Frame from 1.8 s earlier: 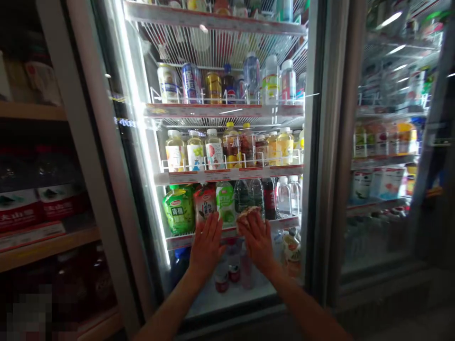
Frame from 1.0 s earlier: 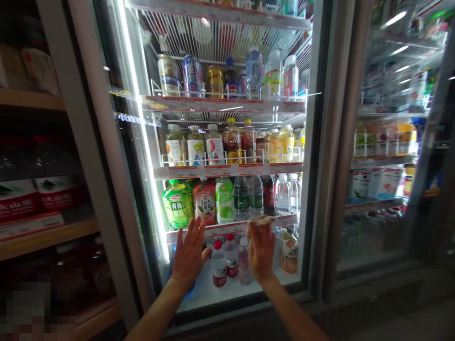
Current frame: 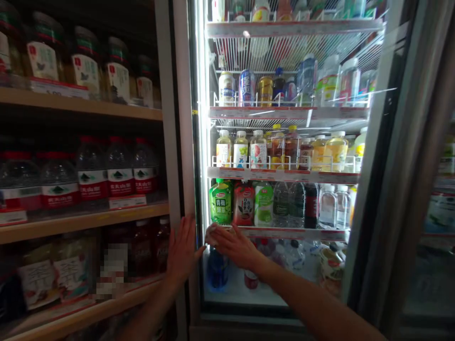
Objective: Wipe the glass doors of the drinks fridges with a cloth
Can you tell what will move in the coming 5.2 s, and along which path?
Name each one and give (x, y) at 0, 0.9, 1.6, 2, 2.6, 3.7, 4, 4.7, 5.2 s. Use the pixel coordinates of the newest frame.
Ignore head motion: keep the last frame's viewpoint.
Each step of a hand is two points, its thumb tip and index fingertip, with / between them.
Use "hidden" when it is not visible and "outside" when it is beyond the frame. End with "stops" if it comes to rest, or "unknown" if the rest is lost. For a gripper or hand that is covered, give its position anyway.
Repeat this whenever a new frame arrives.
beige cleaning cloth: (215, 234) (250, 182) (260, 150) (259, 110) (196, 130) (367, 84) (364, 83) (296, 115) (285, 141)
left hand: (202, 239)/(195, 218) (222, 201)/(213, 177) (230, 179)/(216, 153) (213, 168)/(198, 142) (201, 157)/(187, 125) (235, 124)/(216, 101) (243, 121)/(225, 98) (248, 146)/(240, 121) (257, 162)/(249, 136)
right hand: (222, 244)/(207, 237) (256, 196)/(245, 184) (261, 171)/(252, 154) (257, 135)/(249, 116) (209, 142)/(191, 134) (342, 103)/(350, 82) (345, 103)/(346, 83) (296, 134)/(290, 117) (289, 159)/(281, 144)

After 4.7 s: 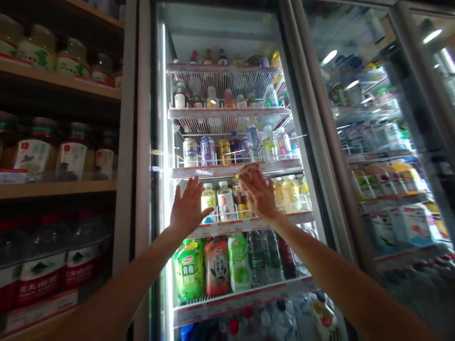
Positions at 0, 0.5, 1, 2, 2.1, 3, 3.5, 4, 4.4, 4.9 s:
beige cleaning cloth: (249, 174) (245, 196) (248, 215) (264, 219) (288, 206) (207, 197) (199, 243) (229, 244) (248, 258) (279, 244)
left hand: (212, 206)/(203, 183) (222, 220)/(212, 196) (218, 239)/(210, 215) (210, 259)/(201, 234) (206, 261)/(195, 236) (162, 316)/(157, 282) outside/(145, 306) (193, 331)/(187, 295) (217, 322)/(213, 288) (252, 302)/(247, 270)
right hand: (252, 190)/(244, 176) (252, 212)/(242, 199) (257, 231)/(245, 219) (262, 234)/(255, 218) (275, 222)/(275, 204) (208, 220)/(197, 204) (204, 268)/(187, 256) (235, 274)/(221, 261) (253, 283)/(240, 269) (280, 269)/(270, 252)

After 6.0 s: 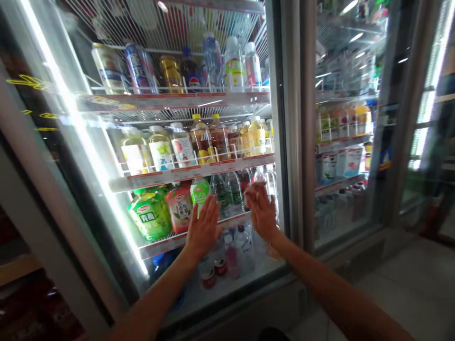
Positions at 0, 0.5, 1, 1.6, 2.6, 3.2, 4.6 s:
beige cleaning cloth: (255, 192) (210, 194) (192, 191) (165, 159) (104, 229) (114, 148) (189, 124)
left hand: (222, 222)/(221, 201) (194, 216)/(183, 193) (163, 222)/(146, 199) (129, 244)/(113, 220) (93, 246)/(49, 222) (90, 203)/(57, 174) (140, 169)/(121, 140)
right hand: (253, 205)/(247, 191) (222, 204)/(209, 194) (199, 204)/(181, 194) (171, 191)/(154, 174) (127, 230)/(88, 234) (134, 178)/(100, 165) (190, 151)/(175, 128)

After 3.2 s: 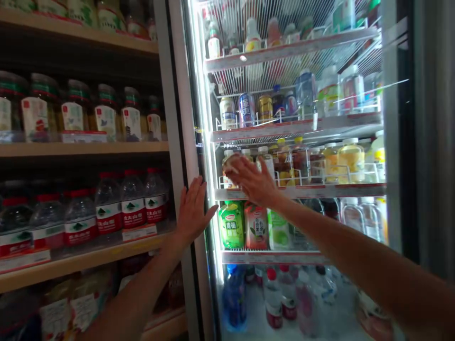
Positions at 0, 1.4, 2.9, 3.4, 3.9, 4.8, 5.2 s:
beige cleaning cloth: (234, 166) (294, 148) hidden (267, 154) (215, 134) (263, 119) (252, 113)
left hand: (216, 204)/(206, 181) (248, 184)/(242, 160) (254, 169)/(242, 151) (285, 165)/(277, 148) (233, 144)/(219, 128) (264, 133)/(263, 116) (256, 127)/(256, 111)
right hand: (241, 189)/(226, 177) (289, 172)/(283, 152) unknown

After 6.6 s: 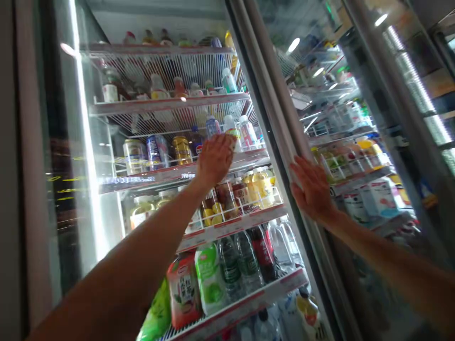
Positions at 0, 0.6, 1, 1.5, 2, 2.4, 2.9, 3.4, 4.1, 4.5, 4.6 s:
beige cleaning cloth: (227, 142) (298, 205) (264, 233) (196, 193) (152, 211) (145, 245) (152, 310) (133, 268) (196, 221) (254, 222) (275, 253)
left hand: (238, 160)/(238, 146) (292, 211)/(300, 207) (256, 235)/(270, 228) (193, 219)/(204, 203) (152, 234)/(161, 215) (132, 262)/(144, 243) (137, 331)/(156, 312) (143, 306)/(148, 279) (202, 254)/(206, 233) (252, 247)/(259, 229) (265, 265)/(277, 250)
right hand: (291, 184)/(287, 163) (314, 184)/(309, 162) (282, 195)/(275, 179) (250, 199)/(249, 183) (206, 210)/(199, 193) (203, 218)/(194, 204) (205, 255)/(192, 238) (222, 271)/(213, 249) (258, 261)/(252, 238) (294, 257)/(290, 233) (299, 258)/(295, 234)

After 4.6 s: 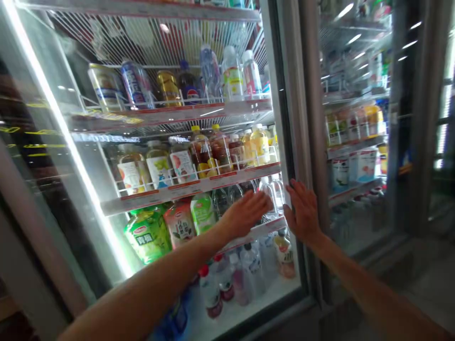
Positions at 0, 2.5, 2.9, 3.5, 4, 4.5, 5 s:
beige cleaning cloth: (264, 201) hidden outside outside outside outside outside

